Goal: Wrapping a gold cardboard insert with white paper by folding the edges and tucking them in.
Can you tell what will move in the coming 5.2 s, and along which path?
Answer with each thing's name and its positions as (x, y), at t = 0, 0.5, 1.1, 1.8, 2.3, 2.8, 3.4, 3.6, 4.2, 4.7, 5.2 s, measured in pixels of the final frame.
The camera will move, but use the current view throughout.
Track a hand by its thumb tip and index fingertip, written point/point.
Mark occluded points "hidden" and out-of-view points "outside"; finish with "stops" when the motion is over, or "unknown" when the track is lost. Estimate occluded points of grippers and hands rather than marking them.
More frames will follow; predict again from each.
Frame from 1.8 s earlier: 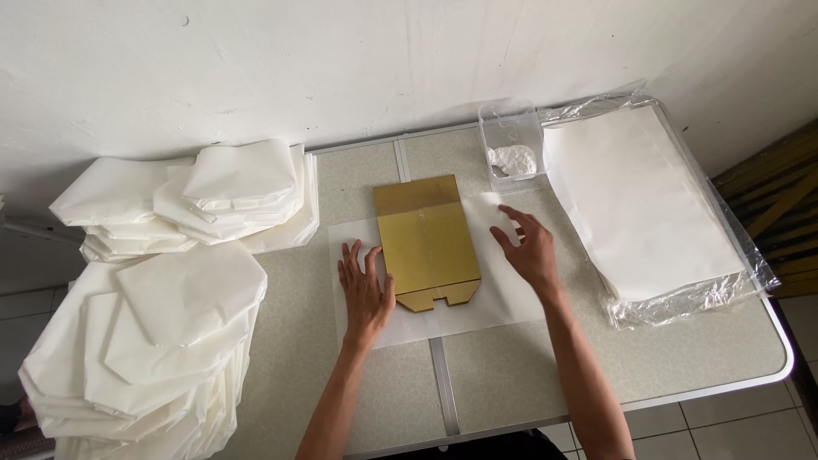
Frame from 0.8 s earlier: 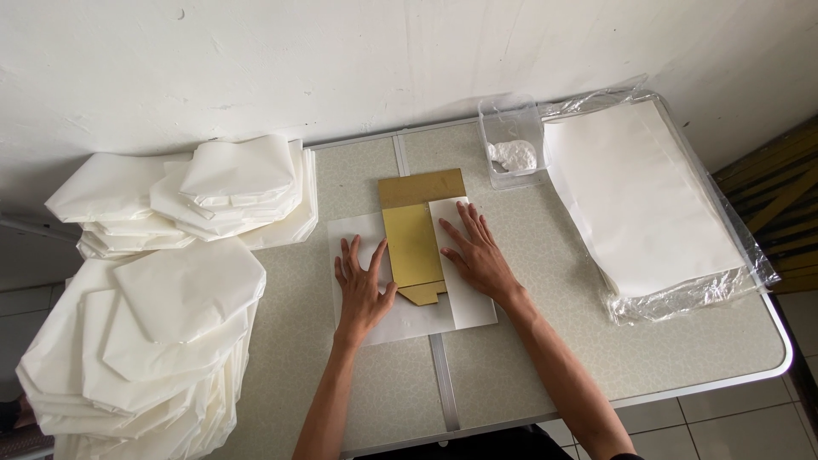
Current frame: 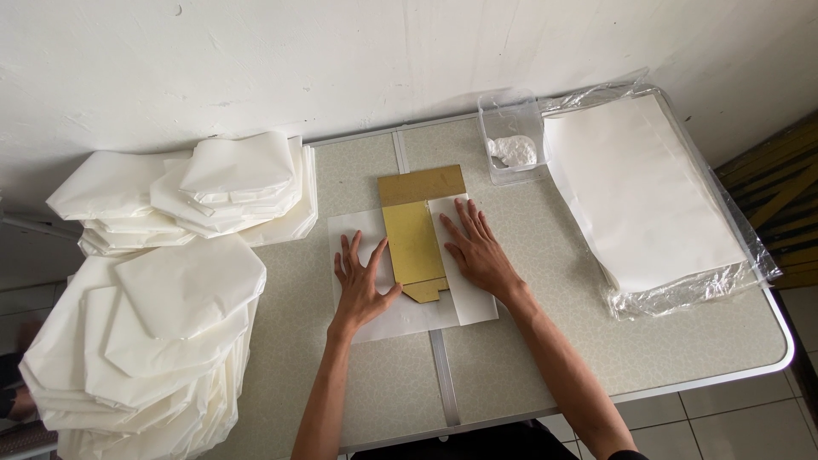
left hand: (400, 291)/(388, 240) (401, 292)/(388, 244) (404, 290)/(391, 245) (406, 236)/(395, 214) (454, 211)/(469, 199) (453, 209)/(467, 200) (454, 211)/(453, 199) (451, 209)/(448, 209) (450, 272)/(435, 235) stops
right hand: (446, 243)/(438, 216) (442, 243)/(434, 216) (440, 236)/(434, 210) (434, 241)/(431, 212) (470, 213)/(479, 187) (471, 287)/(478, 224) (482, 305)/(481, 251) (463, 285)/(462, 257) (476, 249)/(468, 228) (481, 181)/(503, 146) (480, 175)/(502, 148)

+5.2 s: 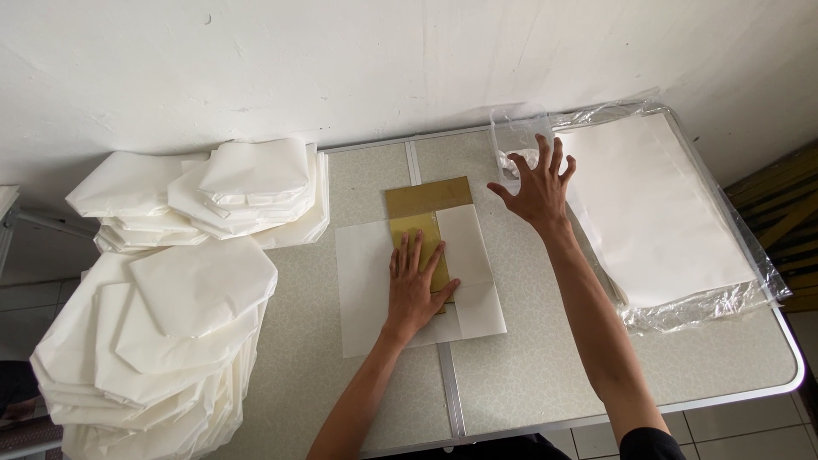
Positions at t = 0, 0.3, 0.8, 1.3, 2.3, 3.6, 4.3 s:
right hand: (489, 186)/(512, 160) (492, 182)/(511, 152) (455, 229)/(444, 212) (455, 229)/(444, 216) (456, 228)/(441, 217) stops

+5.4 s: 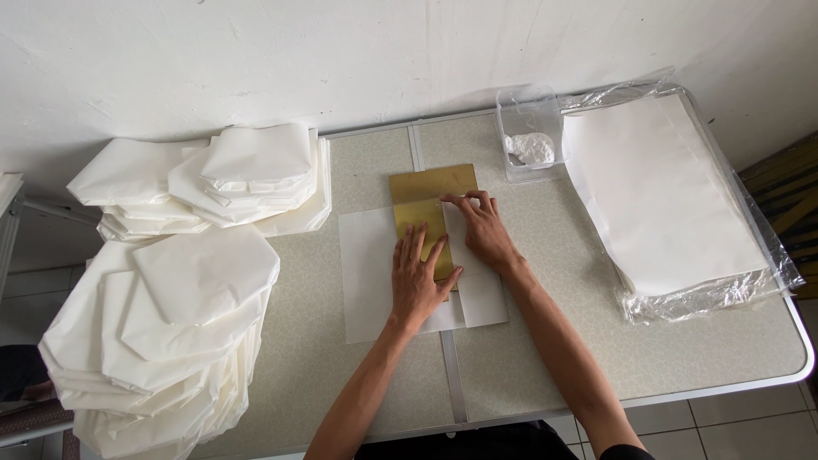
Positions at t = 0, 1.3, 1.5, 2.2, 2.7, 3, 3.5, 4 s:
right hand: (476, 212)/(444, 203) (464, 223)/(444, 220) (470, 218)/(446, 214) (471, 217)/(450, 215) (466, 213)/(455, 211) (473, 210)/(461, 200) (508, 183)/(529, 157) (514, 178)/(528, 156)

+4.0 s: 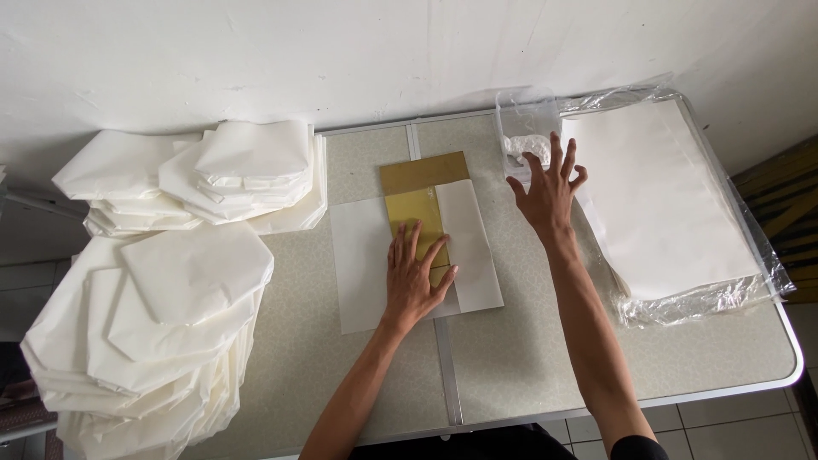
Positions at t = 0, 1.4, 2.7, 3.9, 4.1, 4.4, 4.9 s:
left hand: (457, 271)/(448, 238) (461, 278)/(430, 224) (459, 277)/(428, 223) (460, 280)/(437, 227) (460, 279)/(435, 225) (457, 278)/(445, 236) (458, 276)/(433, 227)
right hand: (512, 180)/(526, 157) (459, 231)/(442, 222) (454, 249)/(450, 230) (461, 249)/(450, 234) (455, 253)/(446, 245) (449, 268)/(449, 261) (467, 255)/(446, 237)

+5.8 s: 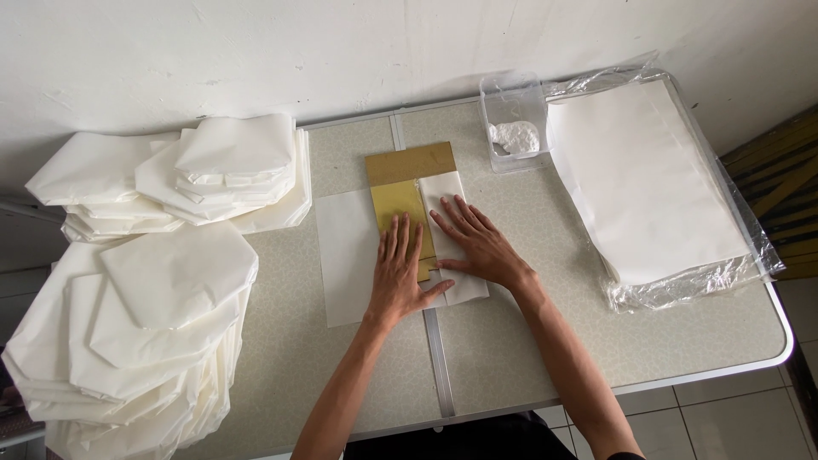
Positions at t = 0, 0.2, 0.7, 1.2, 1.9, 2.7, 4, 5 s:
left hand: (456, 286)/(421, 225) (449, 270)/(422, 225) (430, 188)/(410, 169) (428, 184)/(407, 162) (426, 182)/(408, 165) (432, 181)/(409, 164) (428, 183)/(408, 164) (403, 182)/(399, 165)
right hand: (433, 268)/(429, 215) (438, 265)/(434, 208) (438, 249)/(441, 199) (438, 280)/(440, 199) (441, 307)/(441, 213) (442, 177)/(469, 145) (457, 289)/(468, 211) (451, 236)/(453, 196)

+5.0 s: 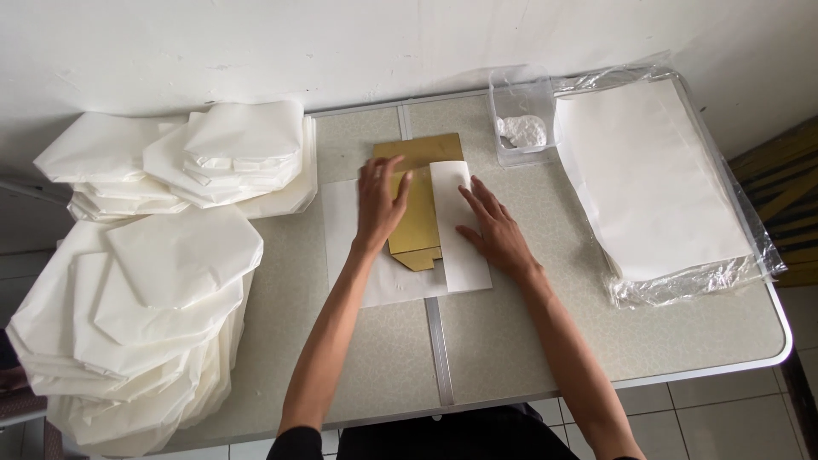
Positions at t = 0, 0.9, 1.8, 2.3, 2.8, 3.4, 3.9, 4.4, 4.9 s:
left hand: (408, 171)/(404, 155) (408, 216)/(382, 198) (414, 221)/(382, 197) (415, 222)/(381, 196) (412, 222)/(381, 198) (403, 220)/(380, 199) (403, 221)/(380, 199) (402, 215)/(380, 192) (402, 214)/(380, 192)
right hand: (455, 227)/(458, 186) (452, 235)/(457, 188) (447, 245)/(454, 189) (449, 275)/(456, 191) (456, 241)/(467, 185) (446, 271)/(446, 207) (443, 310)/(431, 220) (499, 177)/(513, 146) (503, 159)/(522, 127)

